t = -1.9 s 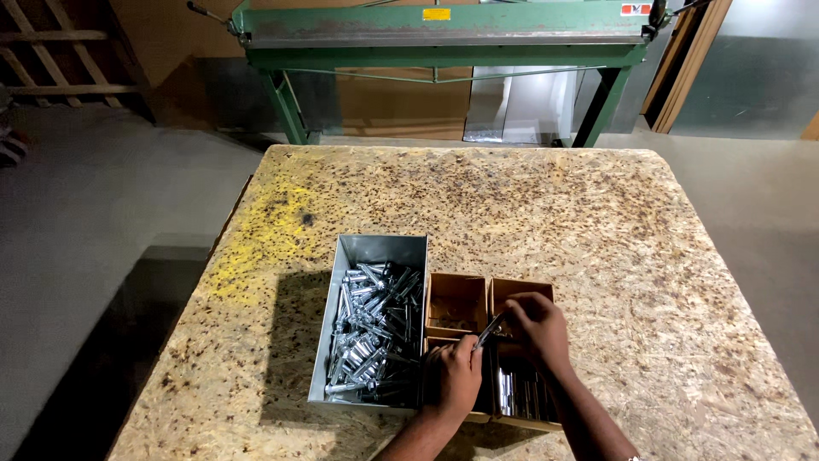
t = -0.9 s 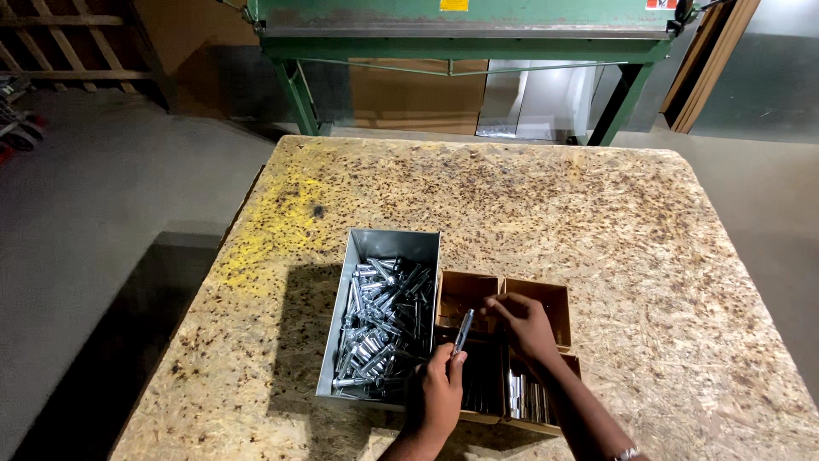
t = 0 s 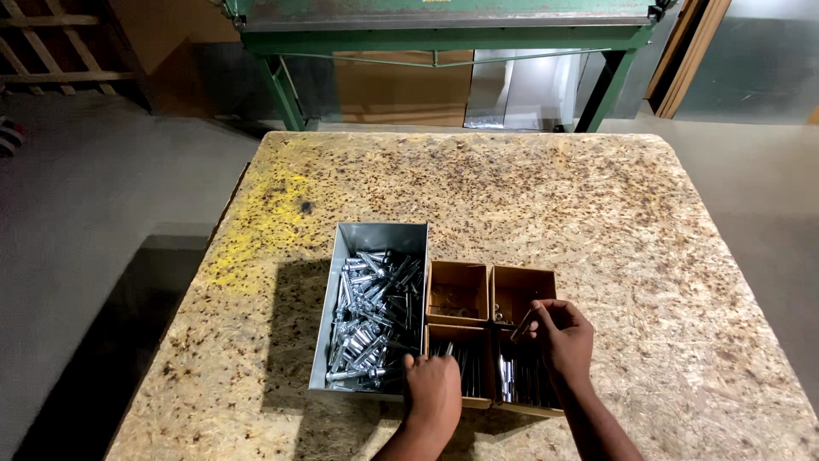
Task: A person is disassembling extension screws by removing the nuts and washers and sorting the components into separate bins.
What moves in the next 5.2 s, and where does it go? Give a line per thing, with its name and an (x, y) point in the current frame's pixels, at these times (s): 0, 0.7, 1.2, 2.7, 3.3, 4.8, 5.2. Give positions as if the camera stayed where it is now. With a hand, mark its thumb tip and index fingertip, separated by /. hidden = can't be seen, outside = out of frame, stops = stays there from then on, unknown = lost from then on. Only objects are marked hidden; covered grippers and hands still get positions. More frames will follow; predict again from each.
silver anchor bolt: hidden hidden hidden (479, 315) (493, 322) stops
metal anchor sleeve: hidden hidden hidden (479, 315) (493, 322) stops
left hand: (448, 376)/(448, 383) (438, 341)/(440, 337) (394, 329)/(389, 310) (465, 323)/(473, 330) (479, 343)/(481, 333) (475, 348)/(476, 334) (476, 349)/(479, 337)
right hand: (535, 304)/(535, 305) (527, 352)/(516, 346) (510, 363)/(511, 369) (508, 295)/(497, 296) (505, 298)/(508, 306) (506, 299)/(503, 301) (503, 303)/(519, 293)

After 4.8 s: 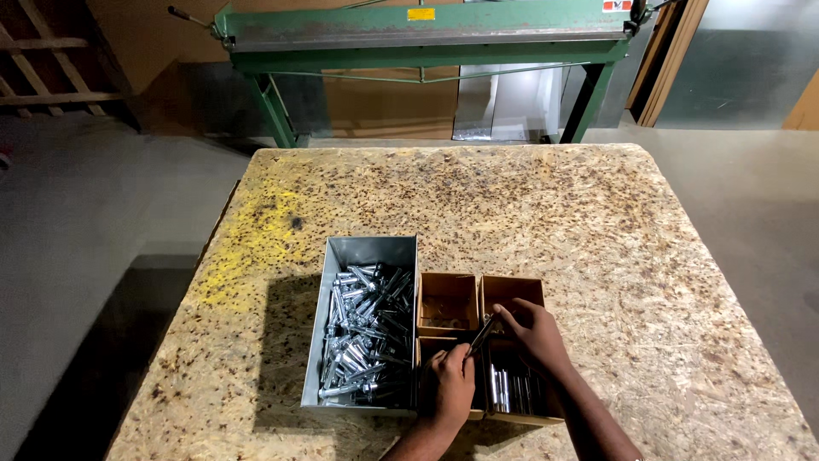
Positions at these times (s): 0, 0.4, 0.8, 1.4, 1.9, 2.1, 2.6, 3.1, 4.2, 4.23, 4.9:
silver anchor bolt: (481, 334) (483, 337) (483, 335) (484, 335) (485, 337) (485, 338) (485, 338) (480, 337) (444, 338) (447, 338) (446, 372)
metal anchor sleeve: (482, 333) (484, 335) (484, 334) (486, 334) (486, 336) (486, 337) (486, 336) (481, 336) (446, 332) (449, 332) (521, 352)
left hand: (467, 359)/(467, 345) (468, 359)/(471, 347) (465, 360)/(468, 345) (466, 360)/(470, 344) (467, 357)/(473, 350) (470, 357)/(472, 346) (473, 356)/(473, 352) (466, 352)/(467, 343) (440, 359)/(440, 348) (441, 361)/(442, 349) (445, 386)/(442, 388)
right hand: (496, 309)/(493, 310) (493, 312)/(508, 302) (502, 322)/(492, 307) (502, 317)/(494, 308) (500, 321)/(496, 315) (498, 314)/(501, 317) (511, 325)/(497, 311) (491, 321)/(488, 311) (457, 313)/(455, 305) (456, 317)/(455, 307) (527, 328)/(527, 324)

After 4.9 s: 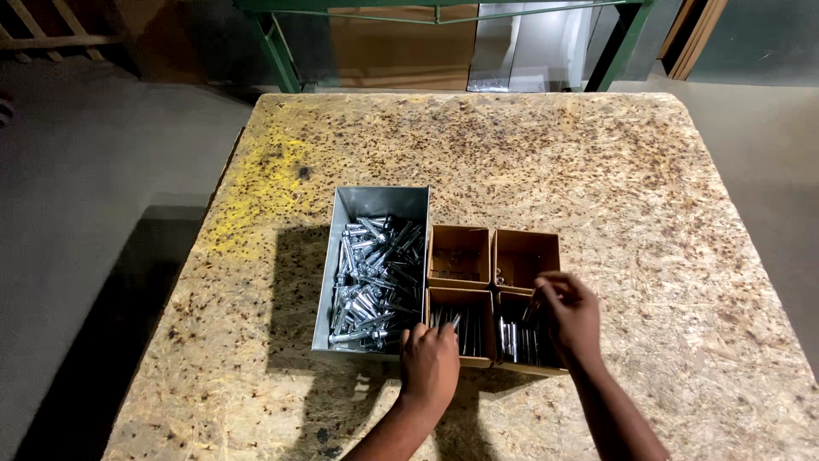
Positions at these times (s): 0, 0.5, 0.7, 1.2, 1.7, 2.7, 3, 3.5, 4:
silver anchor bolt: hidden hidden hidden hidden hidden hidden hidden (447, 282) (497, 291)
left hand: (453, 336)/(450, 338) (459, 336)/(454, 327) (462, 338)/(456, 331) (456, 315)/(454, 315) (412, 283)/(410, 277) (370, 293)/(371, 283) (375, 290)/(376, 279) (451, 284)/(443, 262) (499, 303)/(505, 267)
right hand: (540, 281)/(541, 278) (510, 328)/(504, 317) (506, 330)/(504, 315) (506, 323)/(507, 321) (517, 322)/(512, 317) (511, 314)/(508, 318) (502, 322)/(503, 323) (487, 304)/(484, 303) (491, 301)/(493, 287)

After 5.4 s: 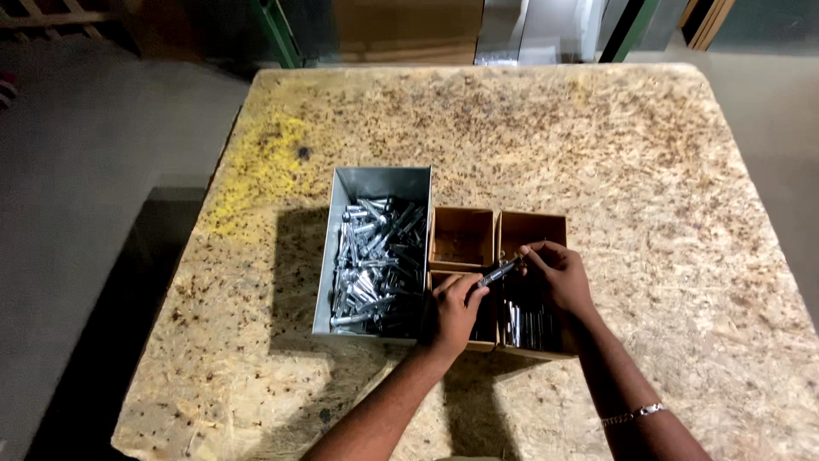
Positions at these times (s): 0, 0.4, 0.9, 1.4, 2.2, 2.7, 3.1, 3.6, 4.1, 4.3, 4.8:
left hand: (486, 290)/(479, 281) (486, 294)/(481, 286) (485, 294)/(480, 283) (490, 298)/(485, 288) (486, 300)/(484, 297) stops

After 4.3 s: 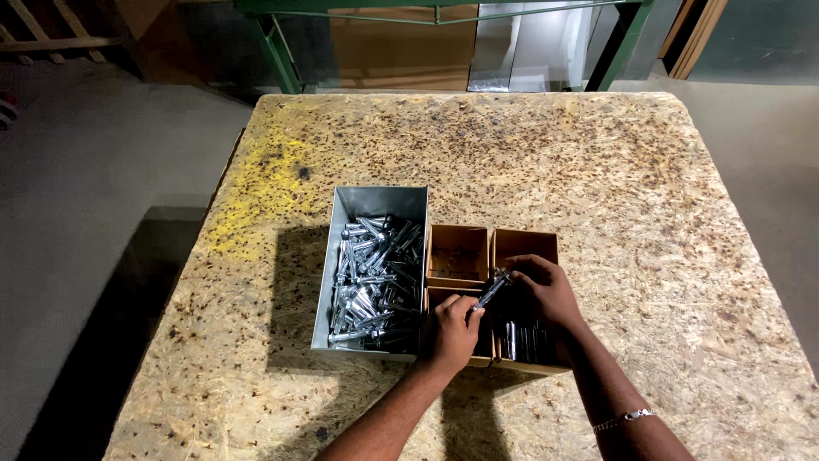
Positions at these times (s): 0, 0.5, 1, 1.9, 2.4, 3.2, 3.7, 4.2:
silver anchor bolt: (490, 291) (489, 291) (488, 291) (484, 289) (442, 280) (470, 298) (453, 296) (460, 306)
metal anchor sleeve: (490, 291) (489, 291) (488, 291) (484, 289) (445, 275) (508, 271) (517, 301) hidden
left hand: (480, 311)/(476, 308) (482, 308)/(476, 306) (480, 307)/(475, 305) (480, 303)/(474, 299) (437, 300)/(435, 295) (457, 316)/(456, 305) (443, 315)/(442, 306) (449, 321)/(447, 312)
right hand: (508, 273)/(505, 261) (504, 267)/(503, 264) (505, 268)/(503, 267) (499, 266)/(496, 256) (461, 242)/(465, 244) (521, 264)/(523, 253) (498, 307)/(506, 294) (520, 325)/(503, 314)

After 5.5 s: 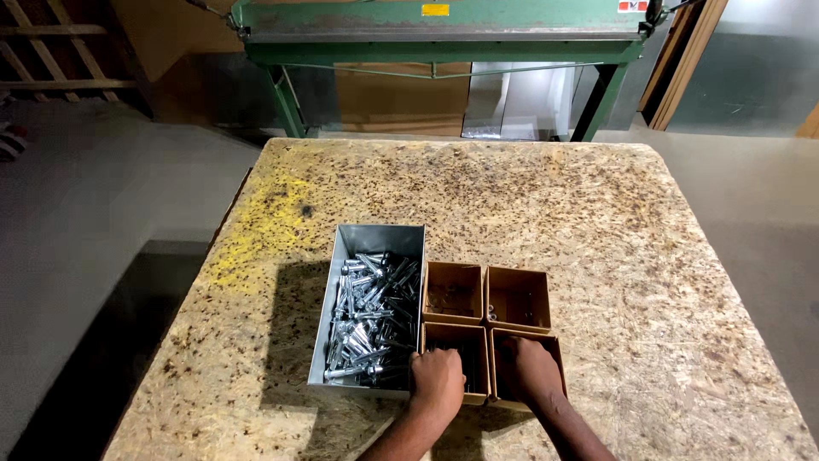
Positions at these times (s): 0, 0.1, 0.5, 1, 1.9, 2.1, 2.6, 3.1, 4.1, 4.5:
silver anchor bolt: hidden hidden hidden hidden (412, 300) (459, 315) (486, 327) (486, 327) (492, 319) (490, 322)
left hand: (463, 380)/(452, 377) (470, 380)/(451, 383) (443, 341)/(447, 347) (368, 311)/(371, 310) (408, 303)/(402, 299) (450, 317)/(440, 316) (481, 340)/(477, 334) (471, 344)/(470, 337) (487, 342)/(480, 341) (487, 341)/(479, 342)
right hand: (496, 351)/(504, 364) (496, 351)/(503, 367) (497, 354)/(501, 363) (500, 353)/(505, 361) (501, 358)/(499, 351) (496, 334)/(497, 328) (503, 302)/(503, 304) (493, 305)/(494, 307) (500, 300)/(496, 303) (502, 294)/(499, 304)

